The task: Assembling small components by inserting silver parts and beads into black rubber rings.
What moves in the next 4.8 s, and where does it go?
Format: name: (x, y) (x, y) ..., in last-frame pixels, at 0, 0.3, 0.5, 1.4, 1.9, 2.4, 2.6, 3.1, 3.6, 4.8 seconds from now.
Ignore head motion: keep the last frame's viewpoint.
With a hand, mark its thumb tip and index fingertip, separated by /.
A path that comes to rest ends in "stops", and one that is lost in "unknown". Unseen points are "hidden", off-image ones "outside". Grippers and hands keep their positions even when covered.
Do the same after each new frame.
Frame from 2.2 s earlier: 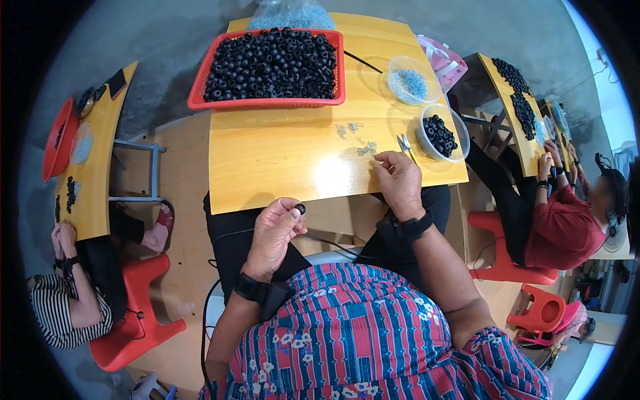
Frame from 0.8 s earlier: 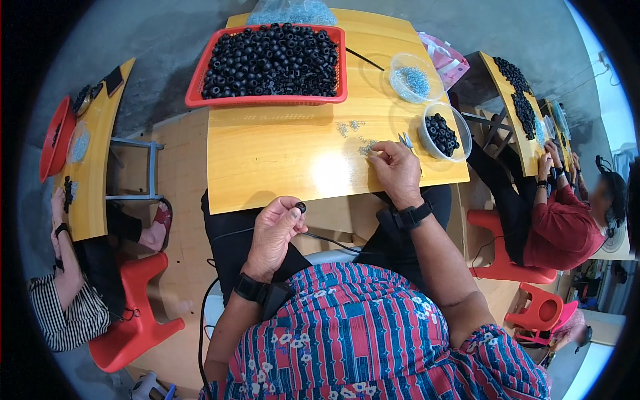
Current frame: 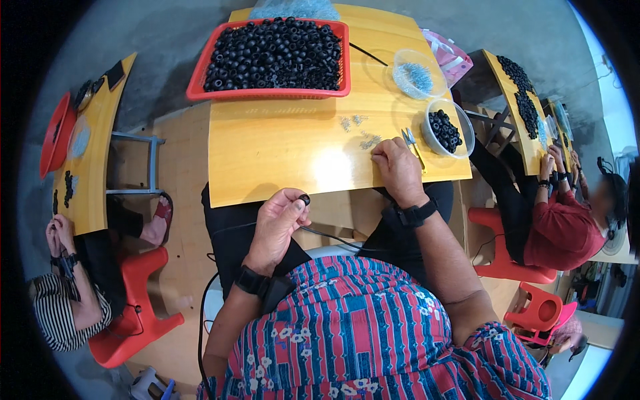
black rubber ring: (304, 200) (309, 197) (312, 194) (310, 193) (310, 196) (301, 189) (302, 188) (301, 189) (300, 187) (309, 225)
left hand: (299, 202)/(304, 197) (304, 200)/(309, 196) (306, 198)/(311, 193) (308, 196)/(310, 190) (310, 200)/(311, 195) (300, 194)/(302, 184) (300, 192)/(301, 185) (301, 193)/(301, 186) (298, 191)/(298, 185) (305, 231)/(306, 220)
right hand: (378, 157)/(380, 154) (373, 155)/(375, 150) (347, 167)/(347, 165) (315, 187)/(315, 186) (311, 192)/(312, 189) (343, 98)/(340, 92) (347, 78)/(338, 72) (346, 76)/(337, 75) (340, 77)/(336, 70) (328, 219)/(316, 208)

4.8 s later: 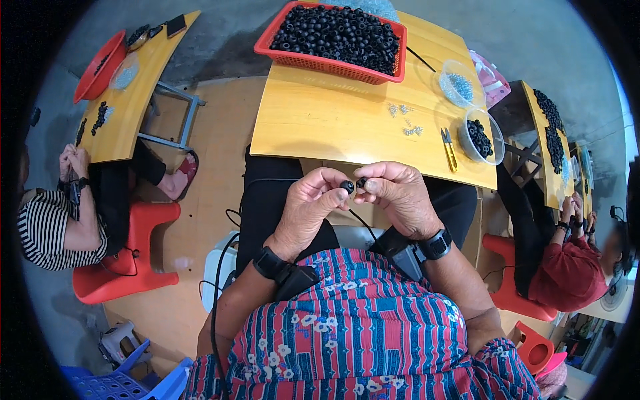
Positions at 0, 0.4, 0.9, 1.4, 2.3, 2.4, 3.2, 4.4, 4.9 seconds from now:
right hand: (368, 182)/(358, 171) (367, 183)/(357, 172) (364, 183)/(355, 173) (360, 185)/(355, 174) (354, 190)/(351, 181) (354, 190)/(351, 182) (357, 185)/(351, 174) (359, 184)/(344, 193) (360, 181)/(345, 191)

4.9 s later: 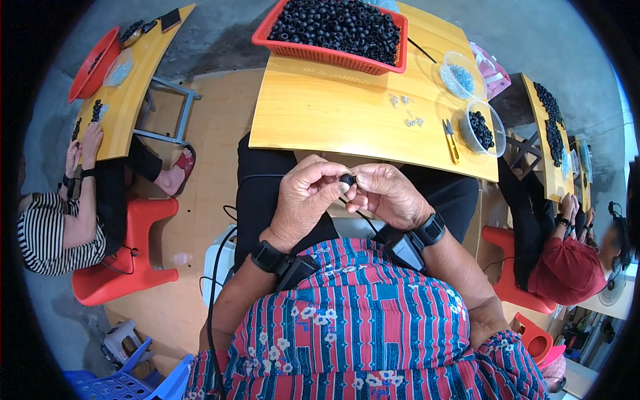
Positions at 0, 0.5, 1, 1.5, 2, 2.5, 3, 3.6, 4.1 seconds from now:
left hand: (346, 186)/(346, 173) (347, 187)/(348, 174) (347, 191)/(348, 173) (351, 192)/(352, 164) (355, 196)/(351, 157) (345, 187)/(349, 166) (341, 188)/(344, 175) stops
right hand: (363, 175)/(347, 185) (361, 175)/(348, 187) (357, 176)/(345, 185) (349, 189)/(343, 175) (349, 190)/(344, 168) (361, 174)/(344, 183) (359, 175)/(347, 180) (356, 177)/(347, 172) (354, 176)/(344, 174)

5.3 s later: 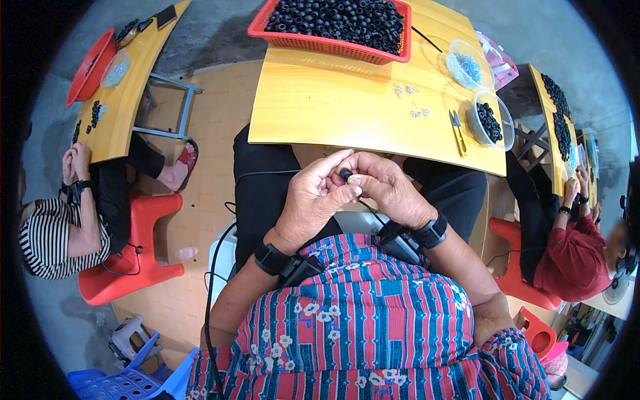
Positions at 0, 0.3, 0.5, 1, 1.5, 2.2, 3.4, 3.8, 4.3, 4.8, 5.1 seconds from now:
black rubber ring: (345, 174) (343, 174) (342, 172) (350, 164) (346, 171) (357, 156) hidden hidden hidden hidden hidden
black rubber ring: hidden hidden hidden hidden hidden hidden hidden hidden hidden (355, 128) (349, 140)
left hand: (355, 188)/(350, 154) (353, 182)/(349, 154) (351, 179)/(347, 154) (347, 176)/(350, 151) (357, 176)/(358, 160) (352, 167)/(352, 145) (368, 151)/(380, 133) (367, 159)/(376, 142) (363, 159)/(373, 139) (346, 141)/(347, 125) (345, 145)/(348, 136)
right hand: (349, 178)/(341, 176) (348, 179)/(341, 175) (347, 175)/(341, 174) (365, 157)/(348, 160) (351, 173)/(343, 172) (363, 158)/(358, 156) (368, 40)/(364, 28) (337, 42)/(331, 39) (343, 37)/(345, 31) (359, 131)/(357, 121) (358, 149)/(354, 134)

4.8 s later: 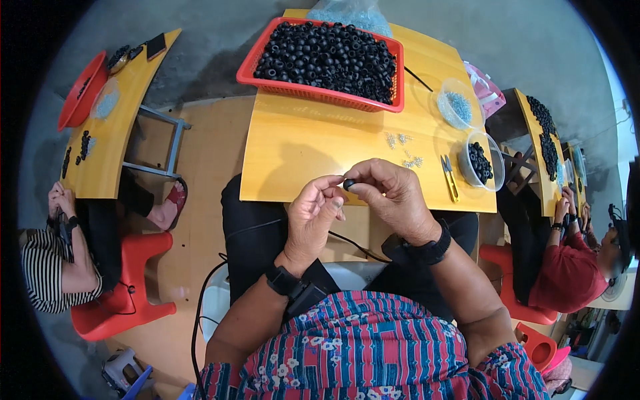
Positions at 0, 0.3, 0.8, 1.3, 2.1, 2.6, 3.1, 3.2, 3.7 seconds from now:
black rubber ring: (349, 185) (343, 196) (345, 199) (349, 204) stops
left hand: (340, 198)/(341, 180) (339, 202)/(342, 191) (337, 202)/(345, 194) (346, 207)/(348, 201) stops
right hand: (353, 188)/(351, 178) (352, 206)/(348, 192) (353, 207)/(347, 194) (401, 181)/(402, 176) (409, 155)/(411, 154) (406, 150)/(407, 149) (363, 197)/(360, 196) (362, 198)/(360, 197) (358, 200)/(357, 198)

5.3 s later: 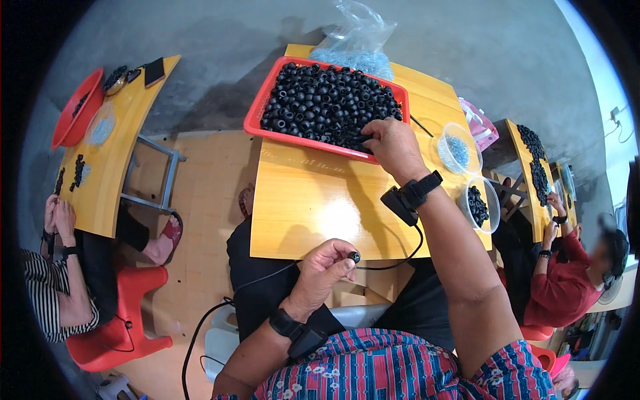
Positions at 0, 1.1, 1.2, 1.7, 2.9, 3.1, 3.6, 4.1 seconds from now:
small black ring insert: hidden hidden hidden (387, 154) (365, 240) (362, 242) (362, 247) (361, 248)
right hand: (372, 143)/(368, 134) (379, 139)/(375, 137) (379, 139)/(375, 136) (394, 157)/(385, 149) (371, 241)/(360, 231) (368, 244)/(358, 233) (367, 249)/(358, 240) (365, 249)/(359, 242)

